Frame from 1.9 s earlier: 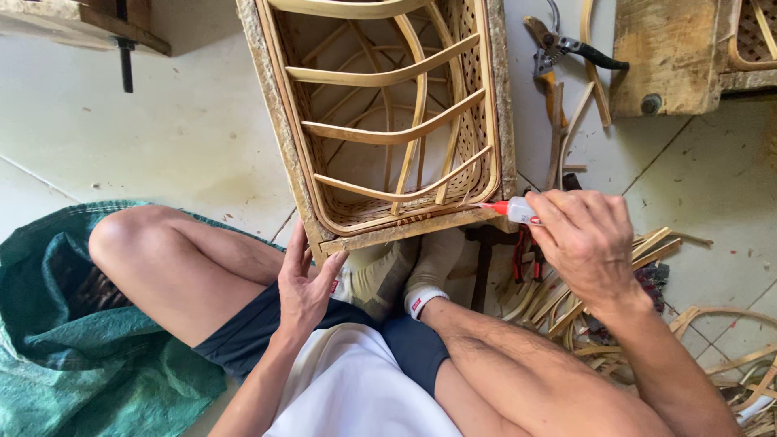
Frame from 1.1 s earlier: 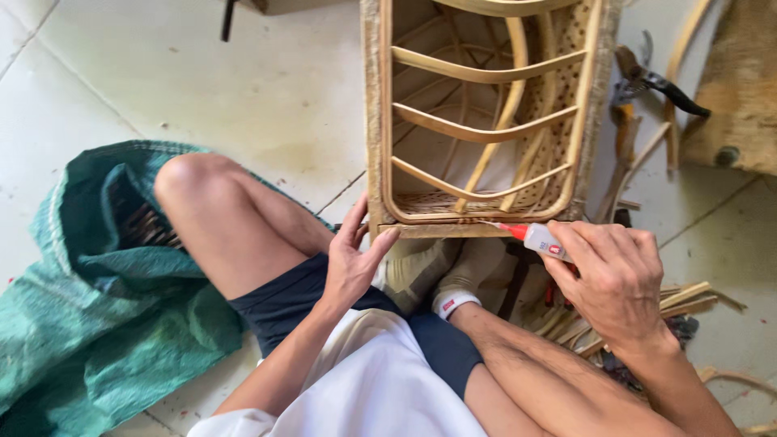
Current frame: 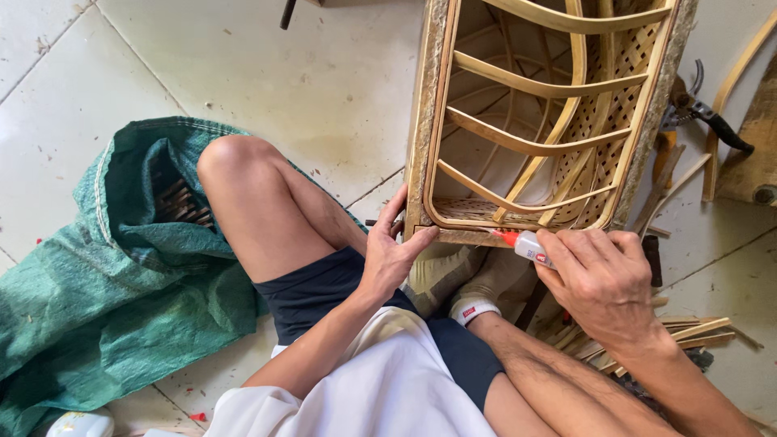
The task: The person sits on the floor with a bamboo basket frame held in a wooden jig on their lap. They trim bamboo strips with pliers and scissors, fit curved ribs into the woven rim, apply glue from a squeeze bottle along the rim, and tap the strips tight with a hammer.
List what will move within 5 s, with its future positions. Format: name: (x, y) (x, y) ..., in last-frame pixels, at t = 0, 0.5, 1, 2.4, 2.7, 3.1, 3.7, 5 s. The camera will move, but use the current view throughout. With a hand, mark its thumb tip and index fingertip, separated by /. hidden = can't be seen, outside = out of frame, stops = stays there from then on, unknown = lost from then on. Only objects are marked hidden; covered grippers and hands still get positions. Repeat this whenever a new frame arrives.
small glue bottle with red nozzle: (529, 246) (511, 245) (548, 205) (473, 98) (462, 100) (481, 50) (477, 18) outside
bamboo basket in wooden jig: (543, 109) (542, 100) (550, 95) (548, 75) (551, 65) (549, 61) (551, 59) (545, 83)
left hand: (435, 231)/(408, 181) (428, 228)/(411, 183) (419, 209)/(412, 172) (417, 212)/(414, 185) (417, 214)/(415, 187) (406, 187)/(412, 173) (419, 103)/(424, 91) (414, 84)/(421, 76)
right hand: (537, 263)/(542, 234) (521, 263)/(526, 231) (560, 224)/(562, 187) (497, 77)/(472, 67) (480, 85)/(464, 71) (498, 26)/(480, 19) outside outside

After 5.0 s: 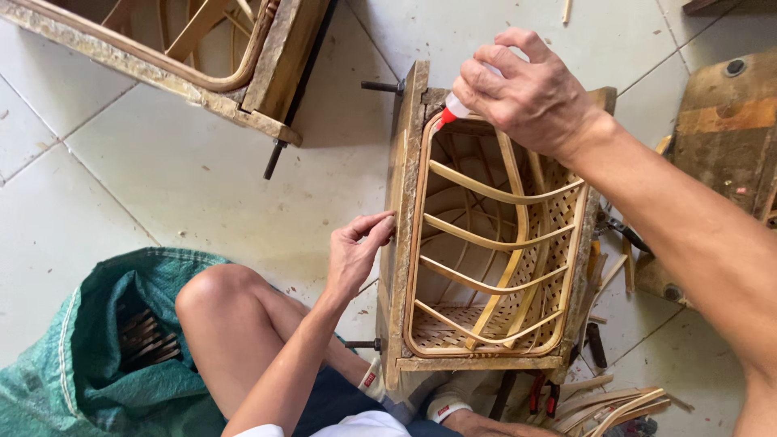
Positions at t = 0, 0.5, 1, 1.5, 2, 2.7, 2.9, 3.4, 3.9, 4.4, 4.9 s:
small glue bottle with red nozzle: (456, 106) (519, 138) (510, 124) (548, 131) (562, 135) (611, 142) (612, 144) (570, 134) (607, 191) (581, 212) (580, 256)
bamboo basket in wooden jig: (495, 233) (494, 236) (494, 236) (491, 237) (489, 241) (480, 239) (478, 239) (480, 237) (464, 234) (466, 232) (471, 233)
left hand: (388, 223)/(393, 212) (397, 181)/(396, 160) (394, 182)/(394, 162) (390, 182)/(392, 162) (388, 181)/(390, 163) (379, 182)/(384, 163) (378, 181)/(382, 162) (365, 250)/(373, 235) (382, 351)/(366, 315) (389, 357)/(366, 313) (394, 364)/(372, 311)
right hand: (478, 87)/(469, 81) (518, 158)/(532, 126) (517, 136)/(529, 113) (554, 144)/(568, 122) (574, 147)/(586, 128) (615, 147)/(629, 137) (617, 152)/(630, 142) (574, 147)/(589, 123) (602, 210)/(597, 200) (595, 216)/(574, 225) (593, 261)/(569, 262)

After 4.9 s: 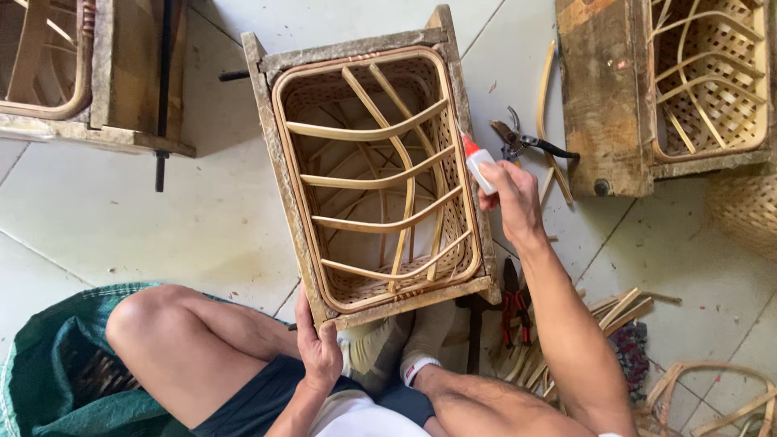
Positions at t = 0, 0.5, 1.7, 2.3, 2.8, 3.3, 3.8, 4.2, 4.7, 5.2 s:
small glue bottle with red nozzle: (481, 168) (490, 221) (501, 296) (503, 288) (481, 289) (452, 289) (429, 289) (409, 292) (382, 242) (324, 223)
bamboo basket in wooden jig: (374, 180) (372, 175) (374, 182) (380, 185) (387, 180) (396, 173) (399, 161) (399, 154) stops
left hand: (330, 323)/(306, 283) (329, 322)/(306, 282) (322, 313)/(308, 282) (327, 300)/(295, 266) (356, 312)/(295, 264) (359, 307)/(297, 258) (361, 304)/(296, 257) (362, 302)/(297, 256) (321, 289)/(306, 256) (304, 279)/(311, 257)
right hand: (489, 166)/(478, 179) (496, 220)/(487, 226) (504, 298)/(498, 304) (506, 304)/(512, 275) (493, 303)/(491, 277) (465, 303)/(461, 278) (444, 302)/(437, 277) (421, 304)/(416, 278) (400, 246)/(384, 223) (341, 210)/(314, 202)

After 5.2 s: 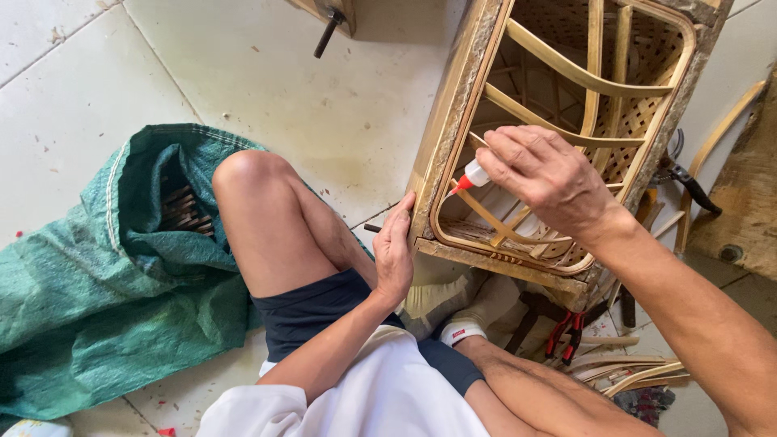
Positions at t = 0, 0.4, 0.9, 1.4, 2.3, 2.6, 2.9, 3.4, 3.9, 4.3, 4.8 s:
small glue bottle with red nozzle: (476, 174) (475, 158) (487, 113) (526, 61) outside outside outside outside outside outside (701, 16)
bamboo basket in wooden jig: (561, 131) (564, 123) (565, 125) (562, 128) (554, 139) (551, 143) (550, 150) (545, 151) (538, 148) (538, 148) (527, 149)
right hand: (499, 168)/(481, 147) (502, 145)/(491, 133) (517, 105)/(498, 91) (552, 53)/(538, 40) outside outside outside outside (610, 6)/outside (639, 8)/outside (680, 48)/(697, 26)

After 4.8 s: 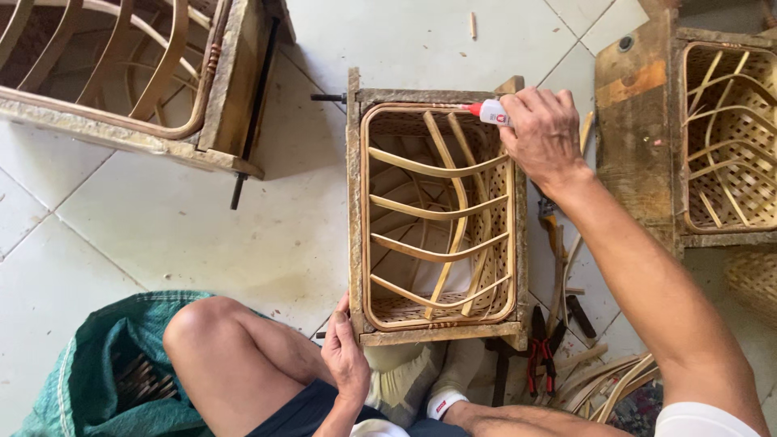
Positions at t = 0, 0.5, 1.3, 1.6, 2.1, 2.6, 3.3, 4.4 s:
small glue bottle with red nozzle: (492, 112) (528, 119) (629, 327) (622, 317) (635, 337) stops
bamboo basket in wooden jig: (437, 216) (430, 218) (410, 196) (448, 193) (484, 209) (470, 246) (442, 232) (168, 148)
bamboo basket in wooden jig: (121, 67) (121, 67) (121, 67) (121, 67) (121, 67) (163, 12) outside outside
left hand: (339, 316)/(348, 294) (332, 318)/(342, 296) (300, 295)/(312, 281) (362, 285)/(353, 266) (161, 174)/(115, 179) (99, 43)/(72, 51) (381, 154)/(361, 136) (79, 238)/(2, 228)
right hand: (503, 122)/(505, 108) (537, 128)/(543, 111) (611, 300)/(637, 301) (608, 307)/(634, 303) (600, 266)/(605, 255) (597, 299)/(574, 305) (587, 323)/(559, 310) (466, 230)/(501, 183)

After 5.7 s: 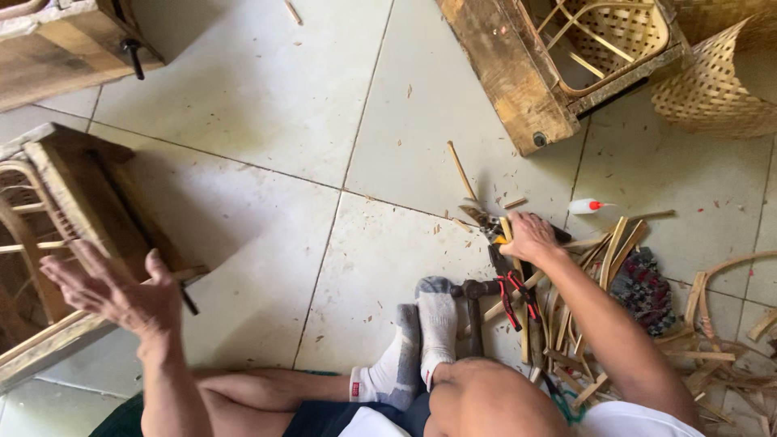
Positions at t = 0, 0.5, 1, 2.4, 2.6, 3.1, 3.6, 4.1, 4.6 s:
small glue bottle with red nozzle: (584, 206) (584, 206) (584, 206) (622, 129) (616, 131) (605, 168) (548, 181) stops
bamboo basket in wooden jig with orange patch: (571, 49) (565, 53) (560, 56) (334, 188) (336, 200) (297, 208) (340, 181) (347, 169) (341, 176)
black-handled pruning shears: (488, 223) (507, 211) stops
curved bamboo strip: (464, 176) (515, 177) stops
left hand: (149, 248)/(72, 240) (150, 269)/(62, 245) (155, 275)/(87, 251) (232, 176)/(197, 171) (225, 179)/(194, 187) (186, 256)/(167, 261) (248, 257)/(230, 263) (270, 244)/(260, 252) (327, 288)/(299, 263)

